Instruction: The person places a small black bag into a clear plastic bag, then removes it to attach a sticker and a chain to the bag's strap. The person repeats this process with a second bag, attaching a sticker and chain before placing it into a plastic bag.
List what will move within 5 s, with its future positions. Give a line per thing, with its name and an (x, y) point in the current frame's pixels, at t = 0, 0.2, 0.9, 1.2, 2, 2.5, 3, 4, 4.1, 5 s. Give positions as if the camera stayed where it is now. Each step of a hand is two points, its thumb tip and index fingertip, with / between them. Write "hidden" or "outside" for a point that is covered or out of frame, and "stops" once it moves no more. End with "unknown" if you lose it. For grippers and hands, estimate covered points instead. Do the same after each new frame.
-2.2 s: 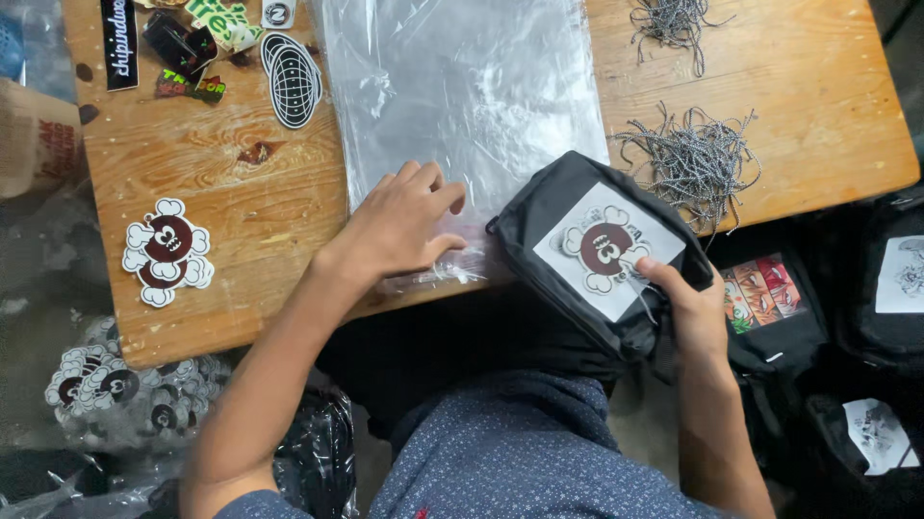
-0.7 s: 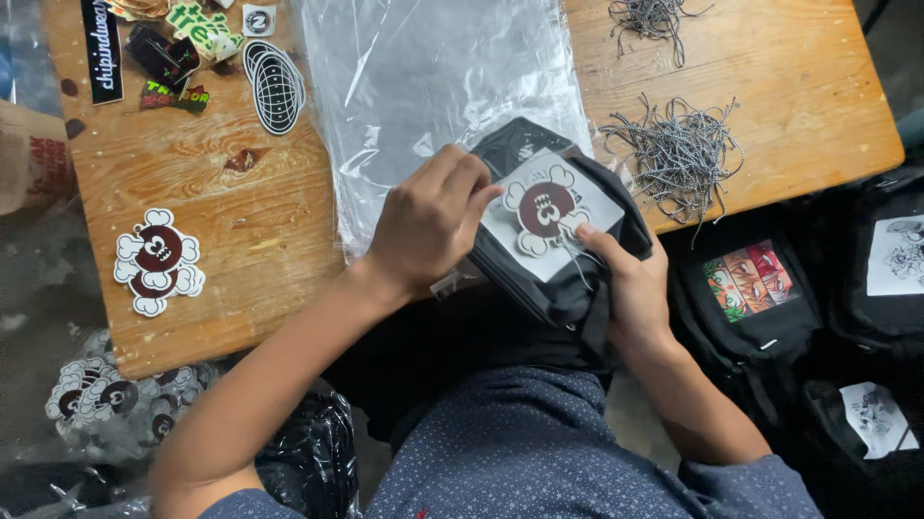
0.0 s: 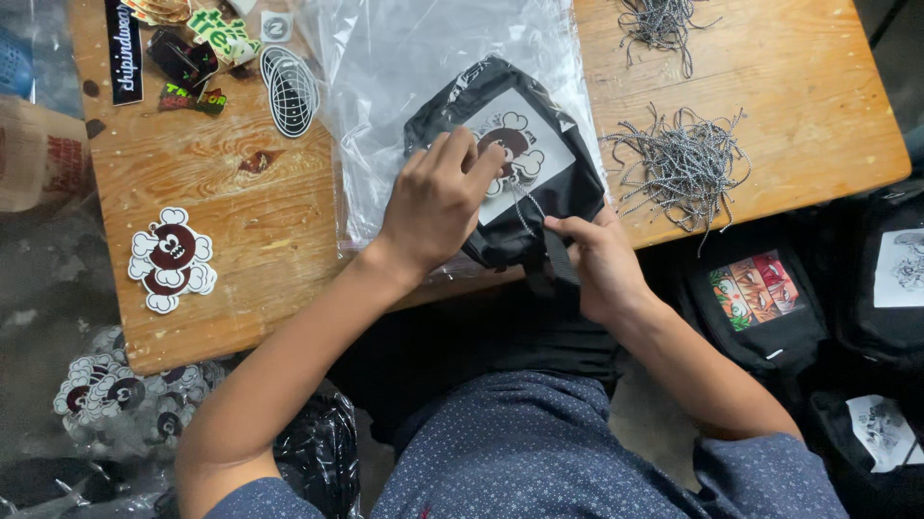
black pouch with white print and skull tag: (505, 161) (508, 152) (490, 92) (491, 86) (472, 50) (471, 86) stops
stack of black stickers: (182, 58) (182, 58) (182, 58) (182, 58) (182, 58) (182, 58) (182, 58) (182, 58) (182, 58) (164, 79)
left hand: (499, 166)/(486, 169) (473, 154)/(467, 158) (505, 175)/(513, 193) (468, 227)/(473, 194) (393, 232)/(411, 234) (369, 255)/(379, 245) (419, 154)/(406, 120) (336, 104)/(339, 76) (260, 100)/(272, 90) (129, 95)/(152, 120)
right hand: (541, 216)/(551, 191) (546, 215)/(557, 192) (519, 153)/(530, 143) (540, 138)/(520, 141) (512, 112)/(502, 118) (506, 202)/(513, 172) (512, 105)/(528, 85) (428, 104)/(463, 69) (376, 76)/(396, 37) (204, 102)/(164, 110)

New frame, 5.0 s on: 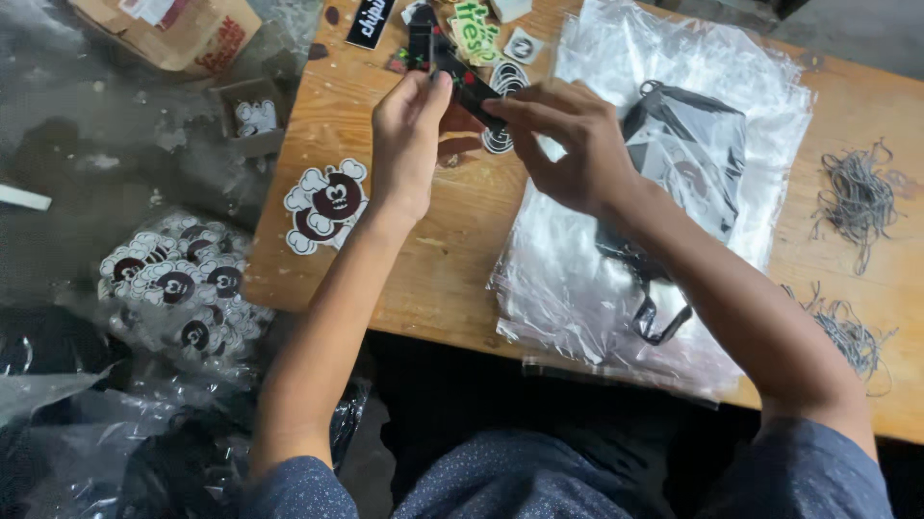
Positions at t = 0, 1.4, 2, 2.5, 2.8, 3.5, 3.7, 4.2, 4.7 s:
clear plastic bag: (653, 195) (712, 226) (701, 225) (689, 225) (697, 232) (692, 230) (684, 229) (707, 195) (702, 188)
small black sticker: (479, 98) (682, 202) stops
left hand: (448, 74)/(448, 102) (731, 335)/(721, 343) (630, 337)/(638, 323) (559, 328)/(563, 324) (526, 380)/(609, 324) (559, 337)/(611, 320) (545, 324)/(618, 304) (583, 269)/(612, 257) (575, 208)/(573, 235)
right hand: (511, 114)/(484, 108) (649, 245)/(675, 205) (652, 339)/(682, 304) (766, 370)/(788, 366) (781, 399)/(772, 360) (729, 382)/(738, 327) (731, 346)/(736, 299) (780, 306)/(746, 314) (800, 255)/(758, 273)

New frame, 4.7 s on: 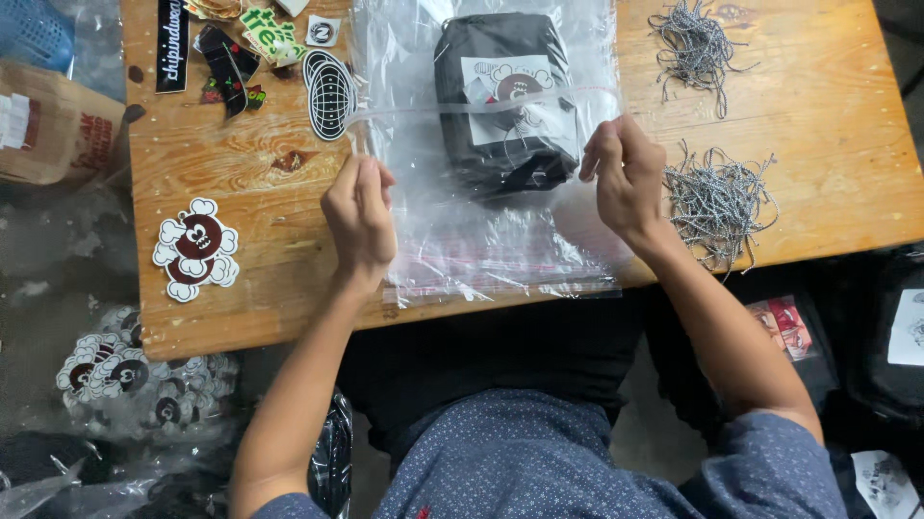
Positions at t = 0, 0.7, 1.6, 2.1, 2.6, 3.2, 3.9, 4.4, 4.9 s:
black pouch with white print and skull tag: (508, 104) (508, 104) (508, 104) (508, 104) (508, 104) (508, 104) (504, 82) (601, 154) (301, 319)
clear plastic bag: (488, 98) (491, 100) (489, 98) (489, 98) (489, 98) (489, 98) (494, 75) (613, 130) (282, 297)
left hand: (369, 163)/(391, 188) (338, 165)/(341, 175) (485, 202)/(450, 131) (481, 211)/(436, 134) (481, 213)/(438, 136) (467, 204)/(438, 134) (494, 142)/(436, 19) (466, 144)/(466, 123) outside/(60, 511)
right hand: (606, 124)/(586, 156) (589, 117)/(603, 143) (540, 142)/(559, 104) (517, 170)/(528, 96) (518, 168)/(529, 94) (518, 166)/(528, 97) (523, 130)/(509, 77) (716, 140)/(683, 137) (335, 265)/(313, 286)

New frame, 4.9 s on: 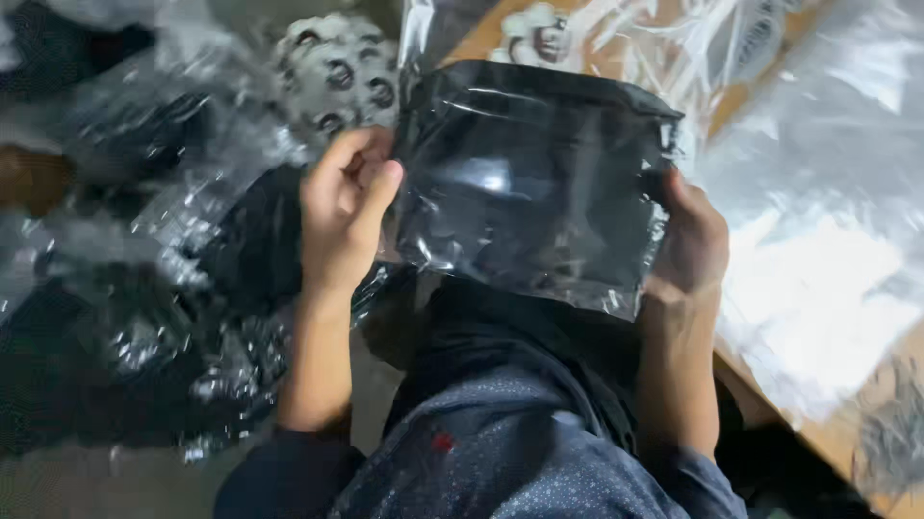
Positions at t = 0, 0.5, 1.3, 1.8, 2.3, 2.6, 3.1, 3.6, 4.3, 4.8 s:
black pouch with white print and skull tag: (531, 180) (289, 240) (326, 225) (326, 225) hidden hidden hidden hidden hidden hidden
clear plastic bag: (537, 151) (273, 220) (307, 204) (307, 204) hidden hidden hidden hidden hidden hidden
black pouch with anime eyes print: outside outside outside outside outside outside outside outside outside (919, 224)
left hand: (394, 163)/(390, 136) (177, 309)/(132, 304) (238, 261)/(207, 241) (246, 218)/(208, 192) (781, 270)/(835, 237) (762, 267)/(801, 231) outside outside outside (836, 194)/(859, 170)
right hand: (680, 181)/(642, 177) (230, 206)/(254, 195) (250, 250)/(240, 205) (316, 245)/(296, 195) (825, 297)/(888, 276) (821, 308)/(868, 282) outside outside outside outside

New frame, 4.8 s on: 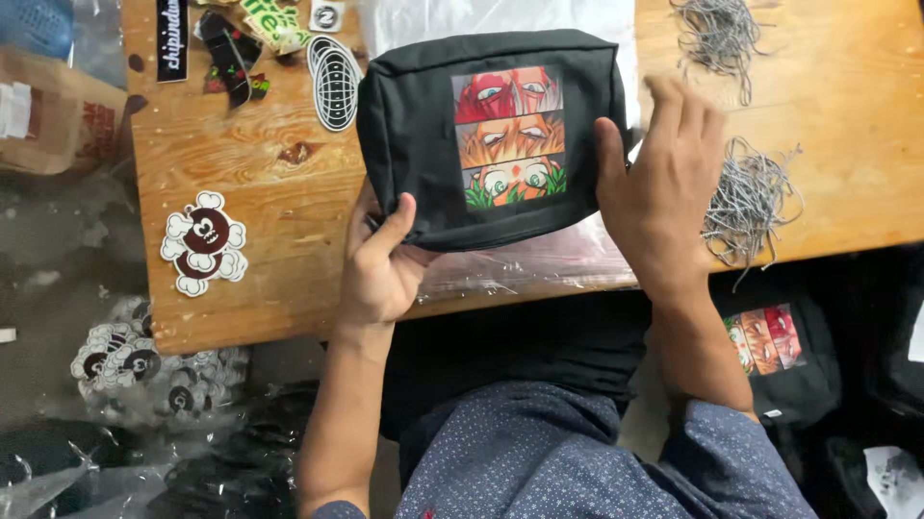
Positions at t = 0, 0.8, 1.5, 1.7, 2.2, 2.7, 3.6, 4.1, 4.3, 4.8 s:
black pouch with anime eyes print: (494, 140) (536, 111) (563, 142) (573, 149) (570, 146) (578, 182) (533, 180) (514, 141) (510, 140) (490, 134)
left hand: (411, 194)/(416, 153) (426, 199)/(452, 142) (446, 205)/(471, 145) (460, 211)/(488, 158) (452, 204)/(484, 148) (481, 228)/(472, 181) (444, 224)/(442, 209) (473, 210)/(466, 170) (479, 168)/(481, 137) (418, 128)/(507, 112)
right hand: (602, 119)/(647, 80) (498, 292)/(464, 232) (500, 313)/(480, 237) (492, 318)/(474, 236) (500, 339)/(474, 232) (598, 102)/(631, 86) (574, 105)/(607, 106) (603, 84)/(598, 86) (535, 150)/(614, 51) (516, 142)/(540, 33)

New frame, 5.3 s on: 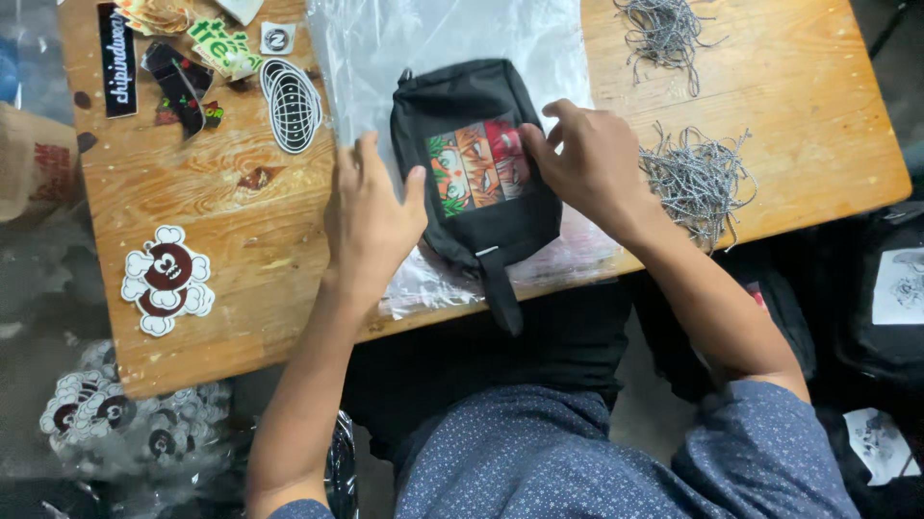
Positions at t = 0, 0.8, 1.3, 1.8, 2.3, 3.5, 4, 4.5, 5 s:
short gray string: hidden (708, 75) (757, 75) (681, 159) (369, 229) (355, 17) (497, 46) (473, 97) (463, 109)
skull and crossbones tag: (166, 265) (166, 265) (166, 265) (166, 265) (166, 265) (347, 140) (451, 91) (454, 115) (455, 124)
left hand: (418, 171)/(375, 134) (672, 139)/(673, 123) (740, 97)/(782, 25) (674, 155)/(678, 173) (373, 252)/(387, 250) (315, 144)/(332, 128) (450, 90)/(444, 122) (451, 108)/(446, 152) (454, 113)/(454, 143)
right hand: (528, 128)/(547, 115) (706, 74)/(706, 77) (770, 81)/(775, 82) (675, 176)/(688, 147) (374, 115)/(379, 130) (335, 97)/(392, 62) (501, 41)/(513, 67) (476, 99)/(484, 111) (473, 112)/(464, 114)

